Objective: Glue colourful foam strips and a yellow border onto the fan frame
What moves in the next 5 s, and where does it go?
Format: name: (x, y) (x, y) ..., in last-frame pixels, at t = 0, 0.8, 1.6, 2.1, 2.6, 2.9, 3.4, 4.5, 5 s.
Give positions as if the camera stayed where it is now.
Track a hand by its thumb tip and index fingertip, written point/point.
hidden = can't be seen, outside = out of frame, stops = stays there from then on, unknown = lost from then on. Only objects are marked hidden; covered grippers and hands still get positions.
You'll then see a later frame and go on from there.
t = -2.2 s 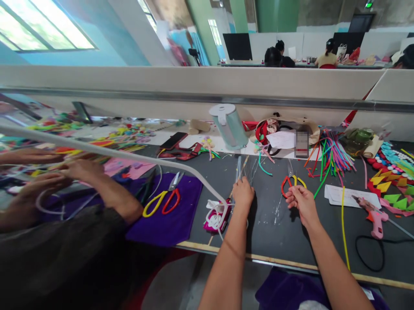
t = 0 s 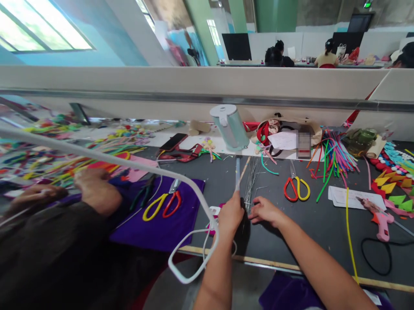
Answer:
long yellow pipe cleaner: (349, 232) (349, 232) (356, 242) (349, 235) (346, 228) stops
left hand: (235, 207)/(239, 195) (238, 212)/(241, 198) (292, 205)/(293, 203) (291, 197)/(292, 197) (289, 196)/(290, 198) (290, 195)/(290, 198) (300, 196)/(295, 189) (286, 277)/(285, 273) (282, 218)/(283, 217)
right hand: (248, 212)/(250, 202) (241, 238)/(242, 238) (344, 247)/(353, 258) (340, 247)/(347, 258) (329, 246)/(337, 257) (324, 249)/(333, 260) (324, 256)/(332, 266) (328, 261)/(338, 272) (330, 252)/(339, 265)

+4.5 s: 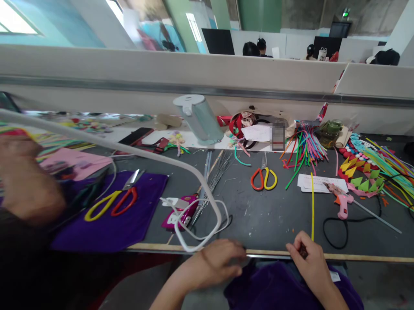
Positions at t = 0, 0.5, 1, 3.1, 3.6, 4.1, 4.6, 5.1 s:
striped fan with yellow frame: (14, 135) (14, 135) (14, 135) (205, 153) (213, 152) (221, 164) hidden hidden
left hand: (242, 265)/(242, 262) (248, 208)/(249, 207) (237, 195)/(240, 196) (206, 154)/(206, 155) (215, 158)/(217, 160) unknown
right hand: (288, 245)/(298, 254) (290, 236)/(299, 247) (283, 242)/(293, 253) (278, 239)/(279, 248) (277, 235)/(276, 241) (321, 196)/(329, 175) (354, 207)/(346, 194) (336, 196)/(325, 194)

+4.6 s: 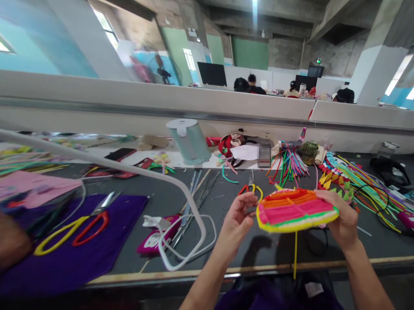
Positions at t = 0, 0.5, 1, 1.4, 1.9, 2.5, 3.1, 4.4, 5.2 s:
striped fan with yellow frame: (296, 211) (287, 214) (287, 214) (289, 212) (291, 215) (289, 212) (282, 217) (273, 224) (266, 222)
left hand: (252, 220)/(257, 201) (269, 219)/(269, 211) (268, 220)/(270, 219) (268, 221)/(269, 220) (268, 222)/(271, 220) (270, 211)/(271, 206) (269, 212)/(269, 201) (257, 214)/(264, 200) (263, 203)/(264, 199)
right hand: (321, 208)/(315, 198) (309, 202)/(303, 203) (309, 211)/(306, 218) (309, 211)/(304, 214) (314, 212)/(313, 217) (303, 239)/(299, 238) (305, 228)/(303, 236) (298, 234)/(297, 237) (301, 224)/(297, 221)

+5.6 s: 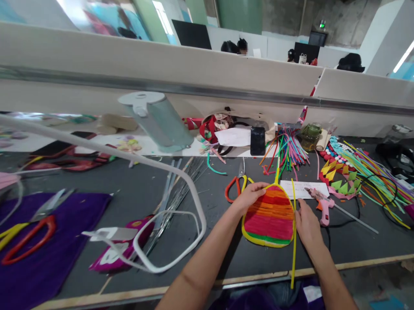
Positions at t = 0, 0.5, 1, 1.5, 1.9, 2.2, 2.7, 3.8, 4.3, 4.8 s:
striped fan with yellow frame: (269, 217) (277, 215) (281, 216) (282, 218) (285, 218) (285, 218) (285, 218) hidden (281, 216) (285, 212)
long yellow pipe cleaner: (295, 232) (311, 229) (322, 227) (317, 239) (340, 282) outside outside (338, 235) (330, 235) (321, 237)
left hand: (270, 193)/(272, 187) (275, 192)/(277, 186) (268, 202)/(272, 200) (257, 222)/(256, 230) (256, 218)/(256, 227) (260, 214)/(255, 211) (262, 210)/(257, 205) unknown
right hand: (298, 210)/(296, 200) (309, 208)/(308, 199) (320, 221)/(319, 212) (315, 229)/(315, 220) (333, 254)/(330, 238) (348, 276)/(342, 253) (361, 281)/(353, 255) (329, 221)/(324, 214) (321, 225)/(314, 217) (312, 229)/(300, 221)

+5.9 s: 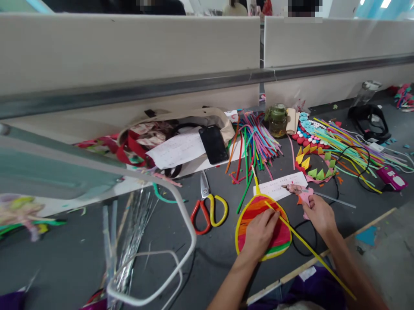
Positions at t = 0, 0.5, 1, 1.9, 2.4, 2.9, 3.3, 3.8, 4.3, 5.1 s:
long yellow pipe cleaner: (309, 247) (303, 247) (295, 240) (289, 230) (281, 224) (281, 224) (281, 223) (281, 222) (282, 222) (279, 223)
pink hot glue gun: (305, 195) (321, 192) (331, 193) (301, 184) (291, 192) (289, 194) stops
right hand: (305, 203)/(308, 206) (319, 196)/(318, 195) (321, 202)/(313, 199) (292, 192)/(284, 183) (285, 201)/(280, 198) (284, 202)/(280, 202) (283, 202)/(276, 198) (284, 203)/(275, 195) (284, 202)/(275, 195) (283, 201)/(271, 192)

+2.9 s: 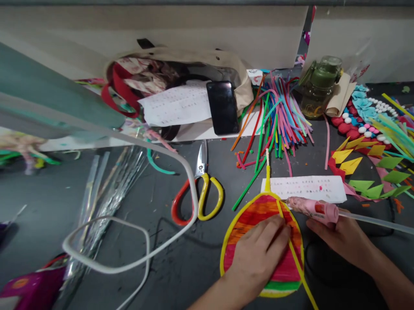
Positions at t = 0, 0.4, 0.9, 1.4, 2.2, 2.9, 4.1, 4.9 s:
striped fan with yellow frame: (262, 245) (263, 245) (264, 244) (266, 244) (270, 242) (272, 246) stops
long yellow pipe cleaner: (296, 256) (296, 254) (297, 253) (298, 253) (292, 253) (288, 256) (287, 257) (289, 259)
right hand: (307, 221)/(299, 216) (306, 220)/(295, 208) (307, 222)/(294, 204) (307, 220)/(294, 203) (306, 219)/(290, 199) stops

